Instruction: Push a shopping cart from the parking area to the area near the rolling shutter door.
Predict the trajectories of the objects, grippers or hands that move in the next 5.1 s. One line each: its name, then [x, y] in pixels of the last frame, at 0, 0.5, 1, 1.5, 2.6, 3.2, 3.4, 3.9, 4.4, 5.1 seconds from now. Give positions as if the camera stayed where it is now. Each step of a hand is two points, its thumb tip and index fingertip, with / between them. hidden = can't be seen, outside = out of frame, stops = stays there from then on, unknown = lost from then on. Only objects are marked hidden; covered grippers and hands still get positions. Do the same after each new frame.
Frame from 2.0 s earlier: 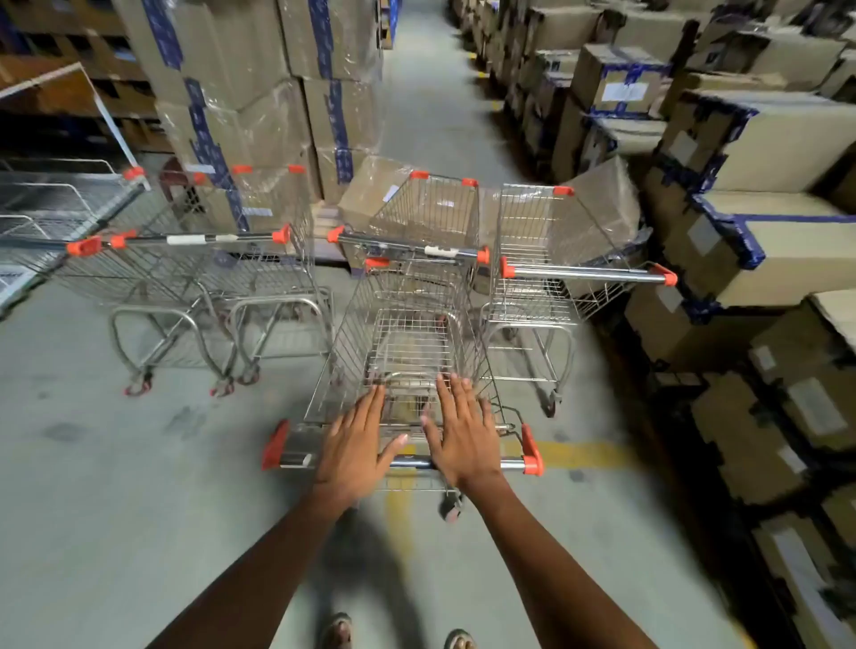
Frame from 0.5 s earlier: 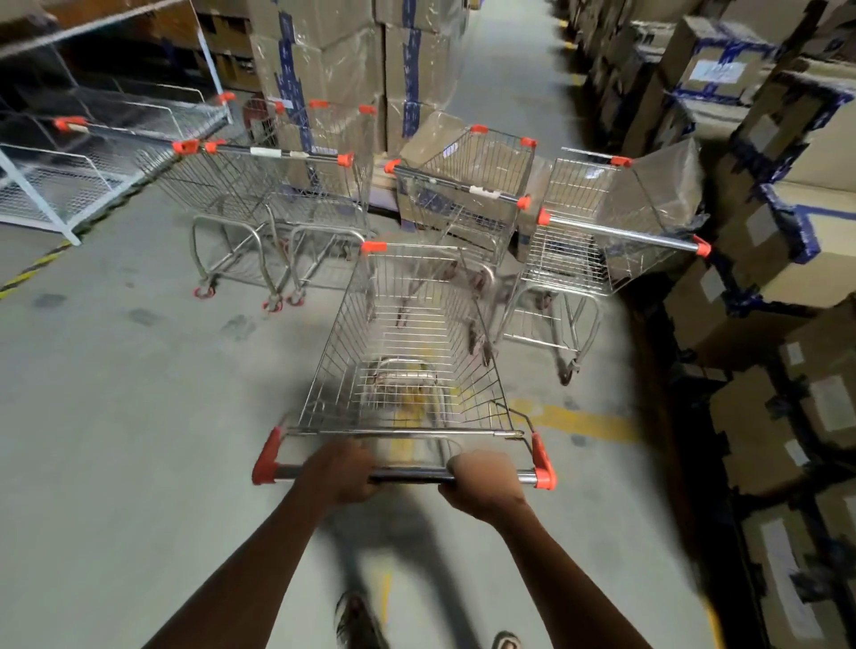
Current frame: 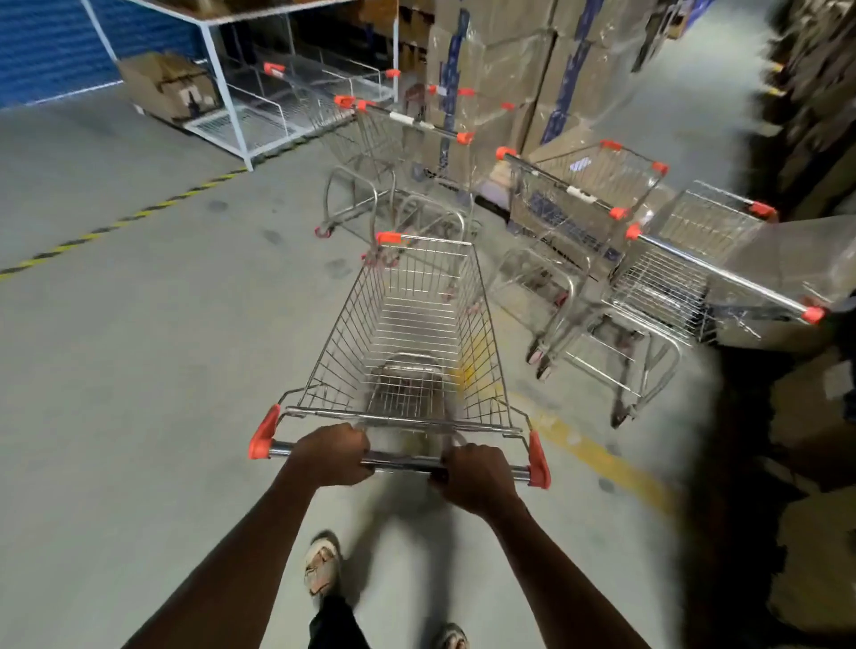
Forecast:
wire shopping cart with white handle label: [411, 351] [342, 426] [248, 490] [165, 473] outside outside outside outside outside outside
left hand: [370, 466]/[358, 456] [354, 586]/[337, 576] outside/[293, 643] [238, 615]/[221, 629] outside outside outside outside outside outside
right hand: [433, 468]/[451, 460] [428, 561]/[455, 550] [375, 576]/[390, 552] [329, 543]/[339, 521] [79, 422]/[95, 417] outside outside outside outside outside

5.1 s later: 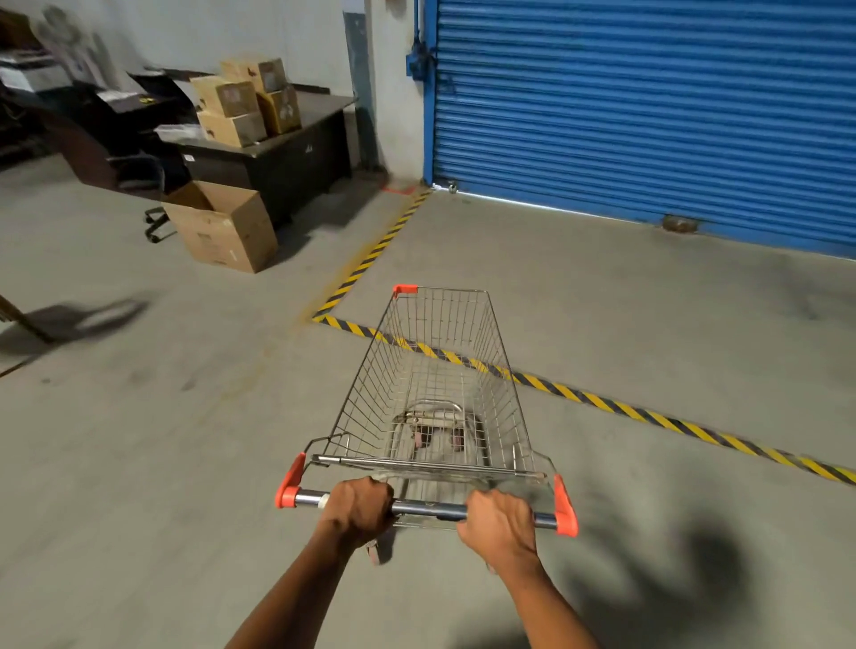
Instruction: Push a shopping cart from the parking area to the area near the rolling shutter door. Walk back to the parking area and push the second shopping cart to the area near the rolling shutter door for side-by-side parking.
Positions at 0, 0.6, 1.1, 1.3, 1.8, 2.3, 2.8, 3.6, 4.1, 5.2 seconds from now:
wire shopping cart with white handle label: [435, 391] [387, 284] [382, 235] [388, 219] [398, 188] [407, 170] [414, 161] [418, 157] [412, 151] hidden
left hand: [395, 509]/[382, 507] [349, 359]/[340, 360] [348, 294]/[340, 293] [354, 272]/[348, 271] [369, 230]/[364, 231] [379, 206]/[374, 207] [388, 194]/[384, 194] [393, 188]/[389, 190] [397, 176]/[394, 177] [633, 234]/[690, 186]
right hand: [476, 522]/[478, 518] [408, 368]/[410, 370] [390, 299]/[395, 304] [393, 276]/[398, 281] [402, 236]/[408, 240] [407, 211]/[414, 216] [413, 199]/[419, 203] [422, 195]/[424, 199] [414, 187]/[424, 188] [643, 261]/[703, 240]

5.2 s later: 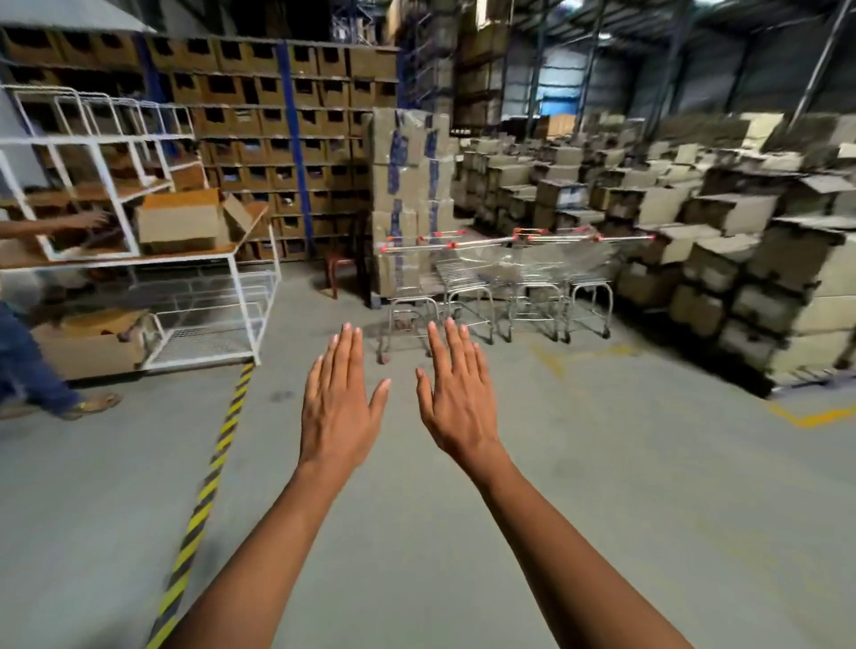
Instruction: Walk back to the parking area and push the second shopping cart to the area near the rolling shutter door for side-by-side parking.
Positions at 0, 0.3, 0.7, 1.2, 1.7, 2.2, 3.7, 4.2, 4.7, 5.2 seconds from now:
left hand: [383, 380]/[350, 333] [488, 312]/[466, 271] [518, 263]/[503, 234] [543, 246]/[533, 224] [561, 225]/[552, 208] [567, 208]/[560, 196] [626, 220]/[620, 211] [622, 243]/[615, 243] [622, 245]/[616, 246] [634, 248]/[627, 248]
right hand: [426, 370]/[443, 326] [521, 319]/[539, 287] [539, 271]/[554, 247] [557, 249]/[569, 232] [570, 226]/[579, 213] [574, 209]/[583, 199] [632, 215]/[635, 209] [633, 233]/[635, 240] [636, 240]/[641, 242] [648, 246]/[650, 248]

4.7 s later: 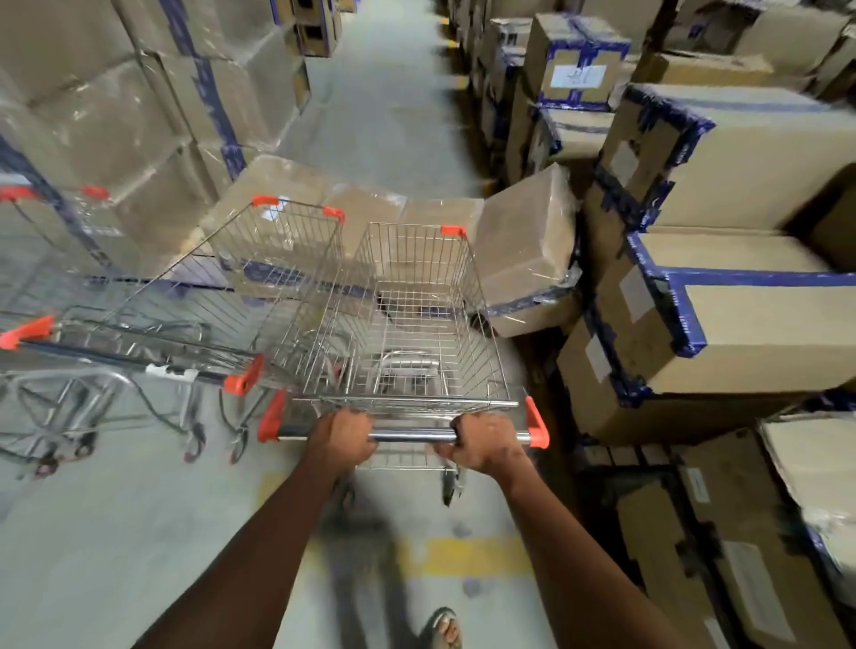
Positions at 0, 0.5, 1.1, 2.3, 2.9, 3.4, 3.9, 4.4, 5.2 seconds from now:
wire shopping cart with plain chrome handle: [408, 335] [406, 367] [441, 449] outside outside outside outside outside hidden
left hand: [374, 437]/[358, 427] [355, 519]/[337, 504] outside outside unknown
right hand: [431, 441]/[466, 440] [434, 524]/[456, 512] outside outside outside outside outside unknown

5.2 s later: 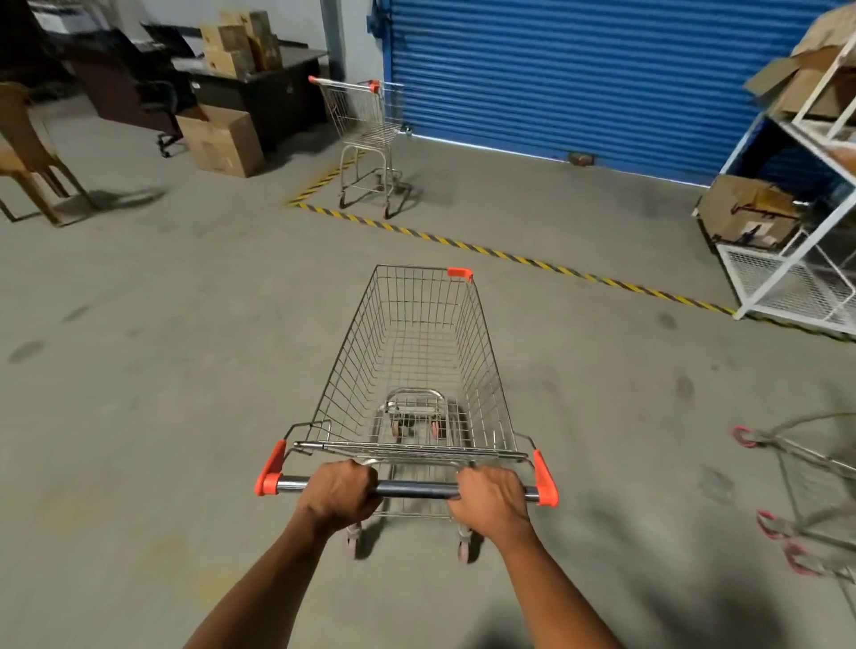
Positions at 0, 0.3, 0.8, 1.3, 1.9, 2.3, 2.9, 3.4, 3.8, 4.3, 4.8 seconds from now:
wire shopping cart with plain chrome handle: [417, 375] [413, 299] [408, 225] [411, 175] [407, 137] [403, 120] [410, 99] [414, 85] [415, 79] [418, 71] [423, 67]
left hand: [381, 490]/[363, 489] [386, 395]/[373, 397] [394, 301]/[384, 302] [394, 236]/[385, 237] [392, 187]/[383, 191] [392, 166]/[386, 168] [395, 135]/[387, 139] [402, 119]/[397, 123] [404, 110]/[399, 113] [408, 101]/[403, 104] [411, 93]/[406, 95]
right hand: [458, 495]/[466, 494] [450, 397]/[456, 397] [446, 304]/[452, 305] [434, 239]/[439, 242] [425, 190]/[429, 194] [424, 170]/[426, 173] [421, 141]/[423, 145] [426, 124]/[429, 127] [425, 114]/[429, 117] [428, 105]/[431, 108] [432, 99]/[434, 102]

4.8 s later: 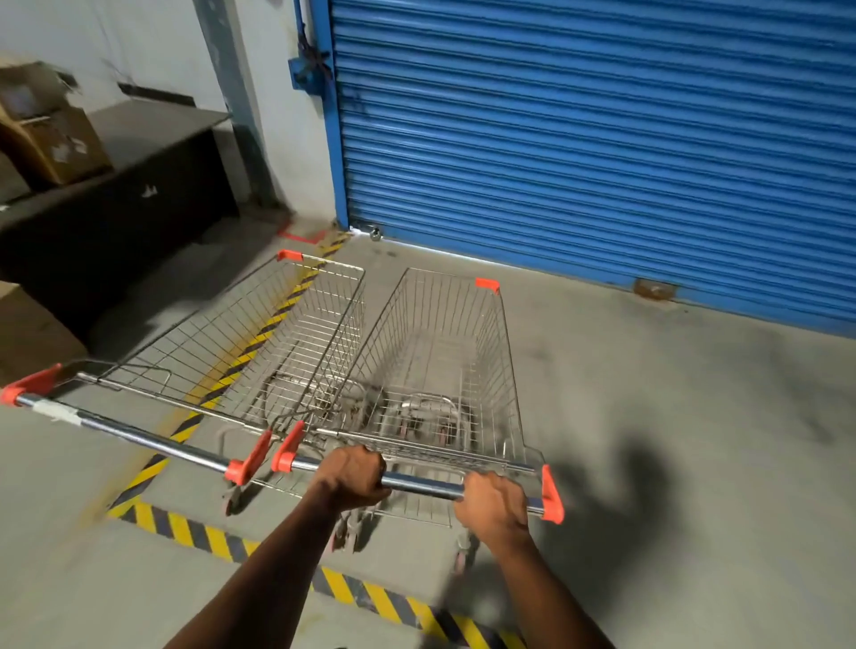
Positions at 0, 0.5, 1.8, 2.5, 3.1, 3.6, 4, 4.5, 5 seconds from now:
wire shopping cart with white handle label: [241, 368] [241, 368] [241, 368] [241, 368] [241, 368] [283, 359] [297, 357] [300, 353] [304, 354]
left hand: [390, 486]/[369, 477] [391, 469]/[373, 464] [384, 478]/[377, 471] [386, 485]/[382, 478] [361, 483]/[358, 436] [124, 476]/[145, 427] [99, 441]/[104, 426] [125, 428]/[115, 423] [134, 419]/[131, 413]
right hand: [470, 497]/[473, 494] [471, 482]/[475, 481] [460, 492]/[466, 492] [464, 500]/[470, 501] [402, 506]/[439, 469] [157, 471]/[194, 436] [146, 453]/[177, 434] [158, 424]/[196, 426] [161, 421]/[198, 426]

